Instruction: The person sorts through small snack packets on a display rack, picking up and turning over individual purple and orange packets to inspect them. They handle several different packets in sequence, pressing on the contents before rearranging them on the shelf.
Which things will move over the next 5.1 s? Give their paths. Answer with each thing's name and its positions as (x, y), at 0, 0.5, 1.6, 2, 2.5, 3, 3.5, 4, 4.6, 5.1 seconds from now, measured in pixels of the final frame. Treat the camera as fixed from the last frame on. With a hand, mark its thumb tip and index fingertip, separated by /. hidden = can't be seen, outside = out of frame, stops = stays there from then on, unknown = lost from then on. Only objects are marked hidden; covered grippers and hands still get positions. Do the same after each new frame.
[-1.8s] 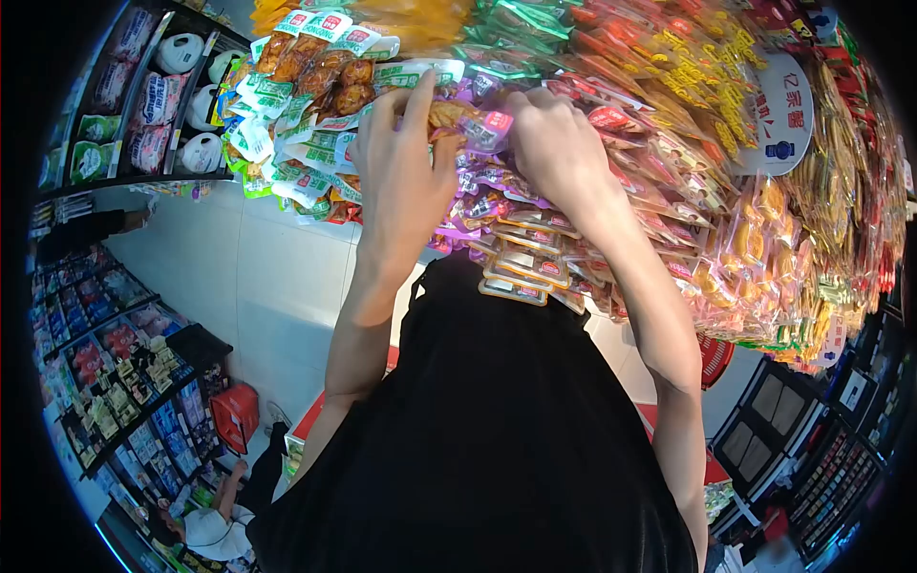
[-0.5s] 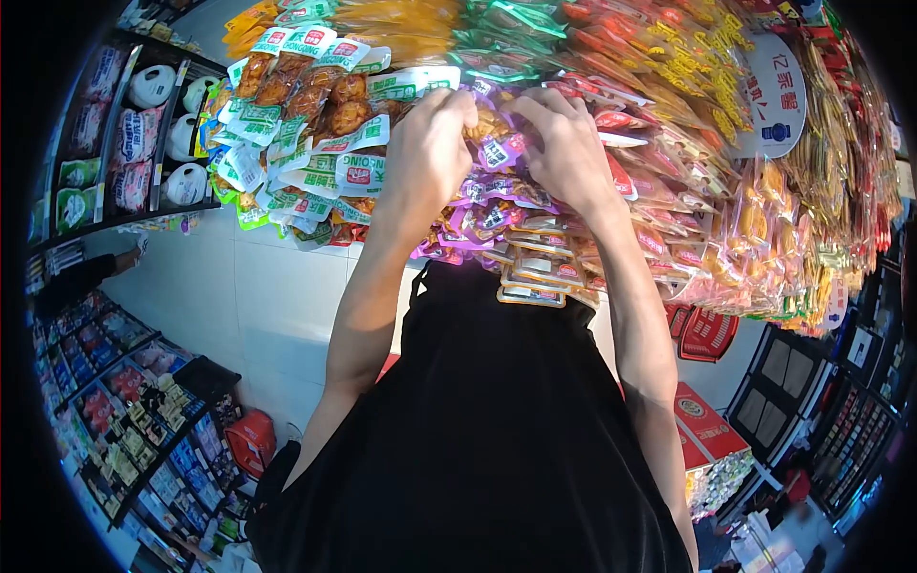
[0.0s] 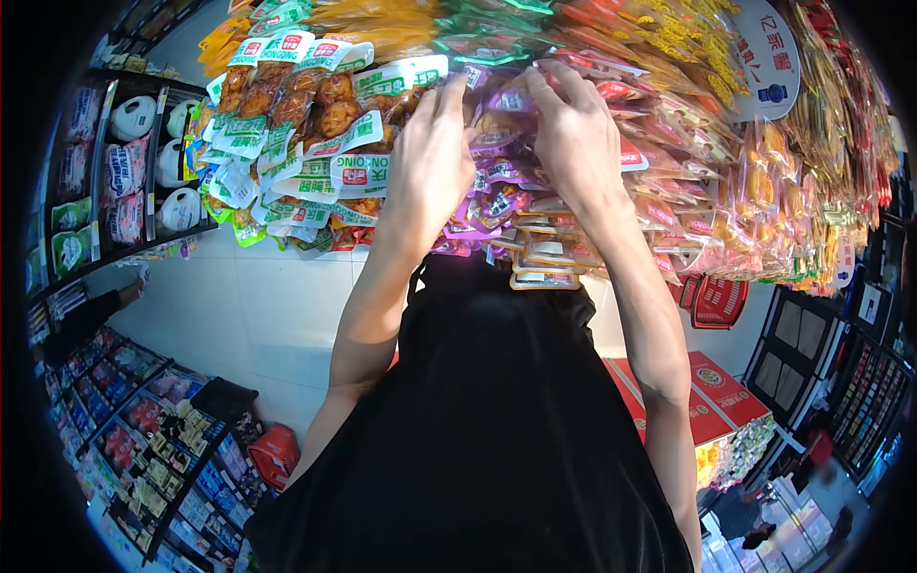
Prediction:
purple snack packet: (496, 126) (486, 105) (503, 107) stops
purple snack packet: hidden hidden (505, 120) (566, 132) (619, 207) (633, 225) (611, 312) (617, 314) (633, 276) (580, 192)
left hand: (461, 129)/(461, 78) (477, 128)/(456, 90) (448, 100)/(451, 106) (575, 187)/(539, 164) (602, 255)/(562, 219) (599, 266)/(558, 236) (597, 343)/(549, 302) (621, 309)/(568, 303) (604, 244)/(597, 262) (565, 150)/(561, 148)
right hand: (542, 110)/(530, 74) (510, 85)/(504, 58) (525, 148)/(544, 149) (583, 164)/(582, 142) (636, 188)/(601, 172) (637, 225)/(621, 195) (608, 336)/(620, 299) (609, 372)/(601, 317) (626, 321)/(616, 283) (558, 222)/(584, 177)

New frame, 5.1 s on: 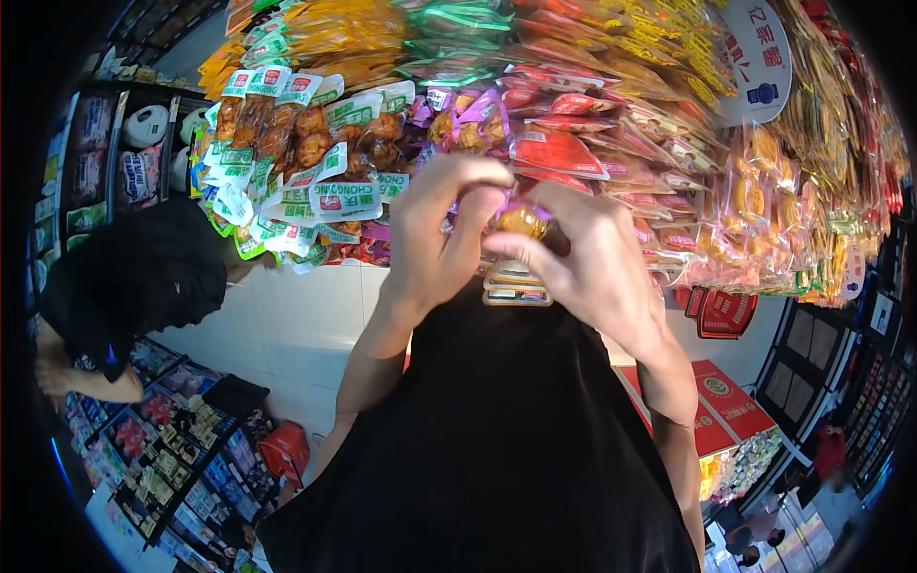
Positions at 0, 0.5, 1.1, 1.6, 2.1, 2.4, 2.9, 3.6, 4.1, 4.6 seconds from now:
purple snack packet: (468, 126) (483, 118) (476, 129) (434, 135) (396, 140) (396, 148) (428, 150) stops
purple snack packet: (516, 221) (417, 134) (401, 142) (345, 129) (325, 146) (328, 144) (335, 145) (350, 148) (427, 174) (448, 228)
left hand: (493, 181)/(498, 176) (406, 129)/(399, 110) (388, 158)/(377, 123) (336, 153)/(311, 130) (328, 170)/(294, 143) (323, 174)/(298, 146) (326, 170)/(302, 145) (337, 173)/(320, 139) (416, 203)/(403, 167) (466, 278)/(461, 236)
right hand: (492, 251)/(525, 203) (479, 129)/(512, 91) (508, 125)/(488, 89) (459, 103)/(444, 96) (434, 158)/(402, 114) (431, 148)/(412, 117) (432, 207)/(435, 205) (425, 171)/(428, 164) (431, 187)/(433, 168) (458, 235)/(445, 218)

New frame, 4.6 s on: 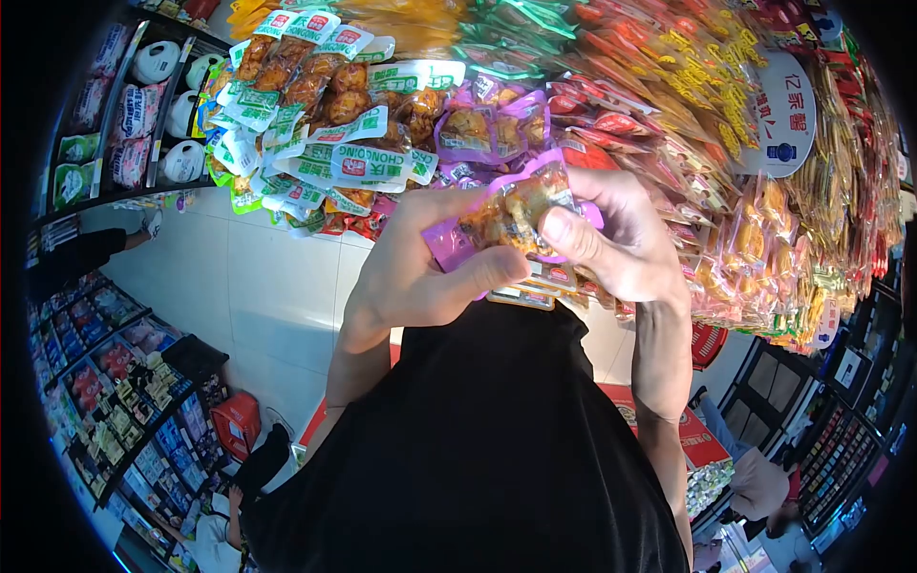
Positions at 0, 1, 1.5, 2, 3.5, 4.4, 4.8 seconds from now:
purple snack packet: (509, 215) (534, 249) (531, 255) (551, 246) (484, 131) (488, 122) (495, 125)
left hand: (516, 269)/(508, 227) (542, 283)/(557, 241) (542, 300)/(559, 262) (560, 295)/(546, 275) (491, 193)/(486, 168) (446, 130)/(462, 112) (460, 153)/(472, 130)
right hand: (534, 224)/(509, 205) (563, 277)/(544, 261) (561, 272)/(541, 284) (597, 269)/(555, 241) (523, 135)/(513, 94) (538, 143)/(511, 92) (542, 138)/(517, 91)

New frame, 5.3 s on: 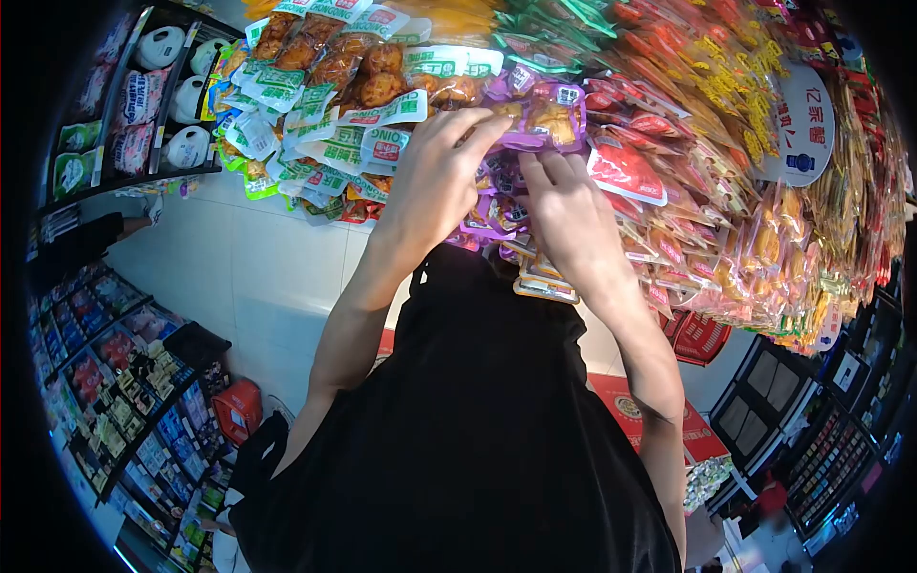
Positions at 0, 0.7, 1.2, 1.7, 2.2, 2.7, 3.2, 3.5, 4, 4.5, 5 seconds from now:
purple snack packet: hidden (492, 211) (496, 217) (514, 228) (478, 274) (485, 306) (502, 307) (509, 317) (503, 266) (524, 226) (491, 214)
left hand: (474, 151)/(505, 120) (478, 237)/(485, 219) (474, 233)/(477, 224) (494, 258)/(484, 203) (480, 285)/(490, 255) (491, 359)/(485, 312) (495, 335)/(496, 311) (497, 335)/(501, 309) (490, 292)/(511, 220) (490, 236)/(486, 193) (462, 205)/(466, 177)
right hand: (542, 198)/(531, 159) (554, 213)/(522, 164) (537, 234)/(519, 201) (555, 230)/(558, 226) (521, 264)/(522, 243) (482, 344)/(498, 290) (496, 339)/(520, 313) (506, 343)/(533, 313) (543, 280)/(526, 234) (561, 255)/(558, 211) (521, 229)/(522, 202)

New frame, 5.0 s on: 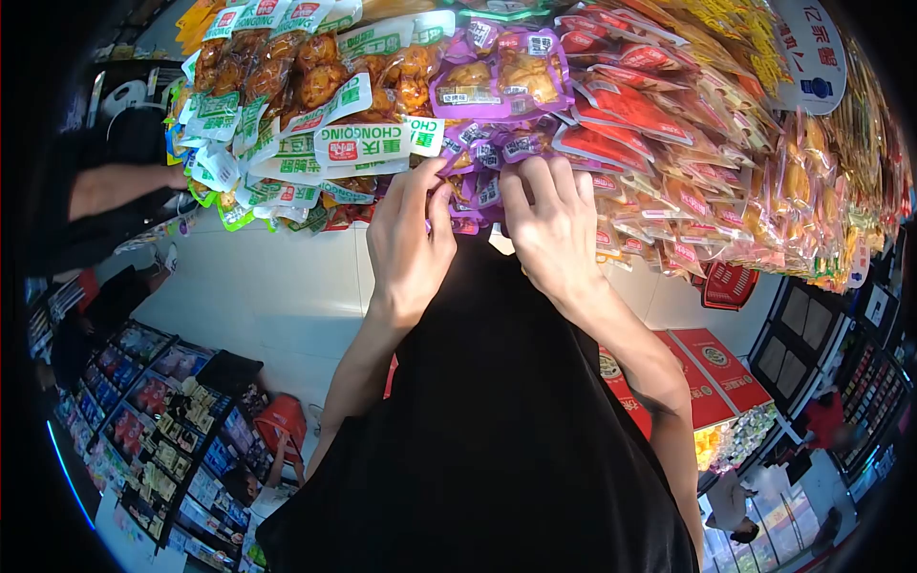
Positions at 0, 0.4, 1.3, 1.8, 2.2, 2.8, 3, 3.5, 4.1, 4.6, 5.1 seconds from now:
purple snack packet: hidden hidden (554, 336) (603, 394) (599, 385) (556, 356) (543, 361) (614, 343) (664, 311) (633, 300) (612, 306)
left hand: (443, 190)/(440, 158) (441, 173)/(441, 146) (525, 354)/(562, 365) (576, 431)/(563, 385) (596, 390)/(593, 364) (562, 382)/(559, 372) (527, 377)/(534, 347) (615, 379)/(620, 314) (681, 341)/(668, 321) (649, 337)/(631, 319) (627, 338)/(614, 322)
right hand: (515, 205)/(510, 173) (520, 206)/(519, 180) (606, 365)/(556, 322) (591, 419)/(599, 376) (604, 414)/(610, 365) (559, 400)/(544, 357) (547, 406)/(547, 349) (623, 397)/(630, 332) (662, 382)/(668, 298) (619, 388)/(620, 295) (598, 386)/(599, 317)

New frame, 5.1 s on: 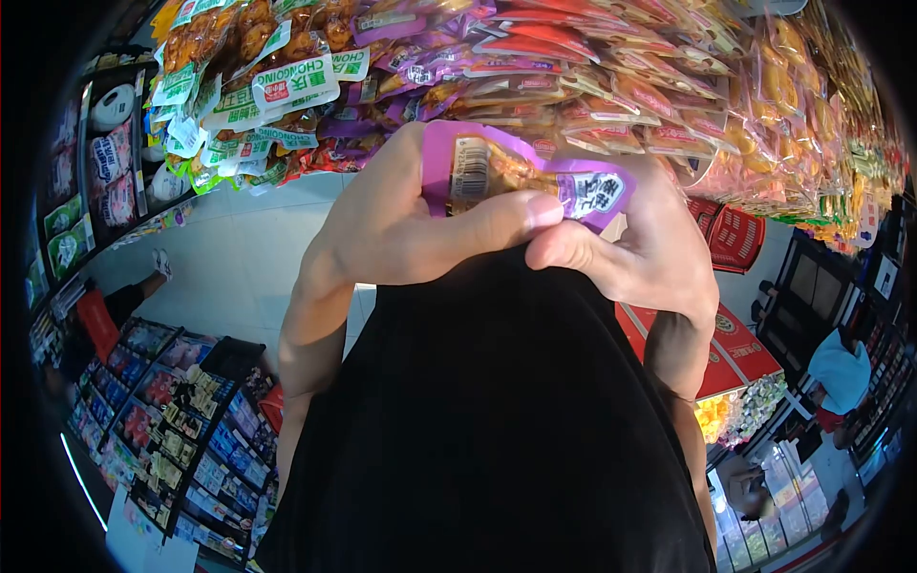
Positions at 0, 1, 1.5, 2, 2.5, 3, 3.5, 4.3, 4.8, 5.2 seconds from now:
purple snack packet: (521, 178) (494, 222) (487, 219) (512, 179) (469, 194) (437, 124) (389, 108) (343, 116) (344, 109) (371, 82)
left hand: (545, 215)/(533, 204) (519, 255)/(499, 249) (511, 257)/(507, 243) (535, 215)/(522, 167) (449, 244)/(470, 132) (382, 133)/(385, 114) (382, 136)/(347, 104) (387, 151)/(372, 136) (349, 166)/(348, 140) (369, 178)/(378, 138)
right hand: (507, 279)/(521, 206) (488, 290)/(502, 226) (499, 267)/(480, 211) (509, 210)/(535, 158) (526, 186)/(494, 128) (497, 143)/(467, 99) (444, 125)/(417, 90) (386, 107)/(360, 83) (397, 114)/(353, 89) (428, 146)/(414, 128)

